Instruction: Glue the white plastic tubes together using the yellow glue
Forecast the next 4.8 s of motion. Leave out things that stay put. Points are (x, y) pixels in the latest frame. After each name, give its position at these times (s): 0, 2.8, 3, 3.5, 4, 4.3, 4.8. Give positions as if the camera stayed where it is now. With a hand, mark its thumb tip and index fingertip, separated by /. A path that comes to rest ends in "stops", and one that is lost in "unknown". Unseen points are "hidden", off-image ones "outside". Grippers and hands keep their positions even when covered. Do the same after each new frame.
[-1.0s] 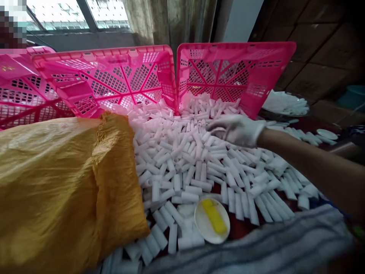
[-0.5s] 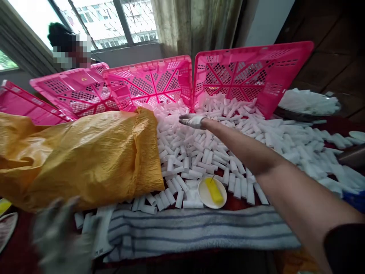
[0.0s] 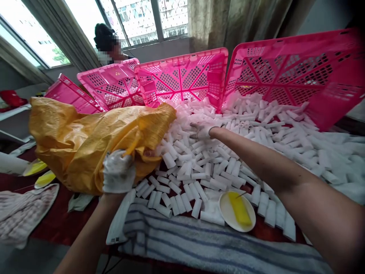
yellow woven sack: (100, 145) (139, 167) stops
white plastic tube: hidden (215, 220) (229, 232) (270, 216) (247, 210) (249, 215) (251, 221)
white plastic tube: hidden hidden hidden (198, 213) (201, 206) (209, 207) (214, 211)
left hand: (134, 159)/(131, 161) (208, 221)/(211, 215) (227, 239)/(226, 228) (205, 217)/(198, 207) (206, 209)/(205, 201) (214, 211)/(213, 201) (221, 215)/(215, 204)
right hand: (189, 137)/(190, 124) (283, 226)/(265, 206) (255, 269)/(247, 237) (283, 226)/(269, 207) (254, 215)/(252, 207) (257, 222)/(252, 213) (254, 220)/(262, 230)

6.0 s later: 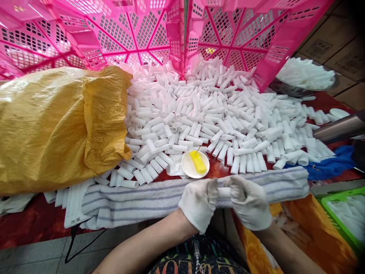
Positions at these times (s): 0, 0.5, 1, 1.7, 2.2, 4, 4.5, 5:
white plastic tube: hidden (234, 153) (209, 164) (203, 164) (207, 167) (279, 208) hidden hidden
white plastic tube: hidden hidden (169, 163) (174, 167) (176, 167) (260, 209) hidden hidden
left hand: (216, 181)/(218, 191) (178, 149)/(181, 146) (177, 160)/(174, 147) (181, 168)/(179, 161) (181, 167)/(178, 161) (205, 176)/(206, 173) (164, 148)/(164, 146) (182, 167)/(181, 159)
right hand: (234, 181)/(229, 190) (235, 156)/(230, 157) (215, 163)/(208, 156) (209, 163)/(206, 162) (214, 166)/(213, 155) (272, 191)/(264, 194) (221, 156)/(222, 154) unknown

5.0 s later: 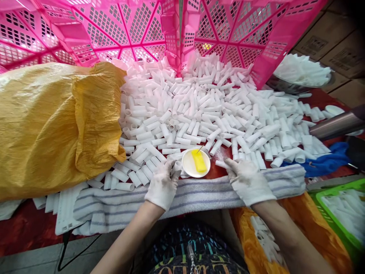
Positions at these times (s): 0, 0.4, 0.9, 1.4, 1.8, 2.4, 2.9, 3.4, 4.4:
white plastic tube: (219, 158) (218, 160) (204, 161) (203, 167) (210, 170) (220, 196) hidden hidden hidden
white plastic tube: (172, 169) (172, 167) (174, 164) (178, 167) (186, 174) (207, 195) hidden hidden hidden
white plastic tube: hidden hidden hidden hidden hidden hidden (249, 168) (216, 168) (204, 167)
left hand: (179, 168)/(178, 160) (179, 164)/(178, 158) (179, 165)/(174, 160) (183, 167)/(180, 162) (193, 176)/(186, 169) (209, 180)/(210, 199) (163, 160)/(169, 156) (175, 160)/(175, 153) unknown

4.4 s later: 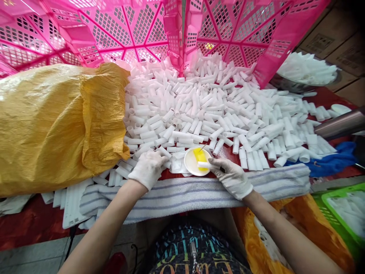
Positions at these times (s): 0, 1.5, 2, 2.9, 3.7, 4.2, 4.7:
white plastic tube: (206, 165) (221, 185) (218, 181) hidden hidden hidden hidden
white plastic tube: hidden hidden hidden hidden (205, 154) (206, 163) (210, 173)
right hand: (212, 168)/(210, 162) (228, 189)/(226, 182) (223, 172)/(221, 173) unknown

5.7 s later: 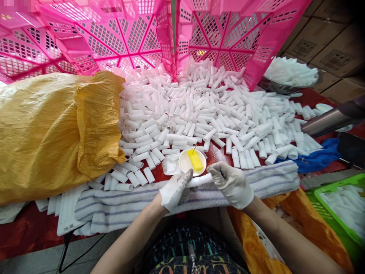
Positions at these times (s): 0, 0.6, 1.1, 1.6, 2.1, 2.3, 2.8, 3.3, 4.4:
white plastic tube: (207, 179) (201, 163) (204, 172) (212, 190) hidden hidden hidden hidden hidden
white plastic tube: (192, 183) (174, 169) (179, 169) (200, 190) hidden hidden hidden hidden hidden
white plastic tube: hidden hidden hidden hidden hidden (216, 143) (198, 156) (199, 164) (206, 179)
white plastic tube: hidden hidden hidden hidden hidden hidden (162, 173) (160, 175) (191, 179)
left hand: (193, 170)/(194, 189) (172, 159)/(174, 174) (183, 167)/(184, 167) (202, 175)/(205, 194) (152, 177)/(160, 175) (148, 177)/(156, 172) (167, 172)/(166, 167) (162, 179)/(163, 172) (195, 175)/(194, 179)
right hand: (208, 170)/(207, 173) (205, 166)/(205, 159) (209, 171)/(208, 168) (208, 183)/(213, 193) (228, 150)/(230, 147) (214, 141)/(220, 143) (204, 155)/(202, 156) (205, 164)/(203, 160) (205, 176)/(206, 178)

